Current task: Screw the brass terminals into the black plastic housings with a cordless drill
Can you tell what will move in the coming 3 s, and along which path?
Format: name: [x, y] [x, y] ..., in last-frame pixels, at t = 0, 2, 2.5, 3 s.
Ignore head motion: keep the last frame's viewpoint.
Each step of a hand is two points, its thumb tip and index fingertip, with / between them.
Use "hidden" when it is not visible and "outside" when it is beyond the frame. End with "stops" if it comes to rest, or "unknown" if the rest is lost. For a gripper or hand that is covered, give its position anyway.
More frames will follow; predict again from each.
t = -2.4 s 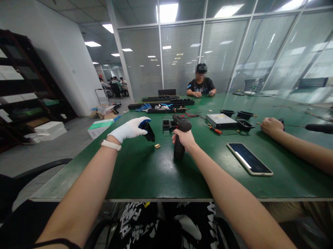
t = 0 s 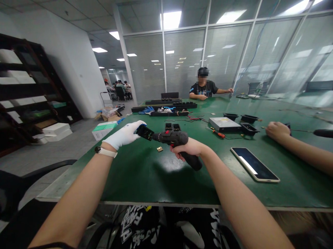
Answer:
cordless drill: [180, 143] [191, 132] stops
black plastic housing: hidden [169, 152] [162, 145] [141, 134]
right hand: [174, 154]/[173, 151] [181, 132]/[183, 132] stops

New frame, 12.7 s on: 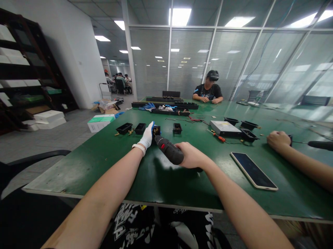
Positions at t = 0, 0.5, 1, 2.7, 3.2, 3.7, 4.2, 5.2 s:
cordless drill: [172, 151] [176, 148] [177, 142] [178, 145] stops
right hand: [174, 164]/[177, 159] [161, 154]/[170, 156] [167, 153]/[172, 150] [170, 155]/[173, 152] stops

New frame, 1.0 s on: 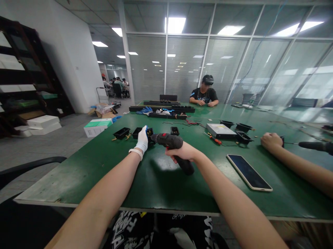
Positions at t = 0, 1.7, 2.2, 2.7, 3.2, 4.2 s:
left hand: [145, 125]/[149, 129] [152, 126]/[152, 131] stops
right hand: [164, 157]/[169, 154] [167, 160]/[170, 156] stops

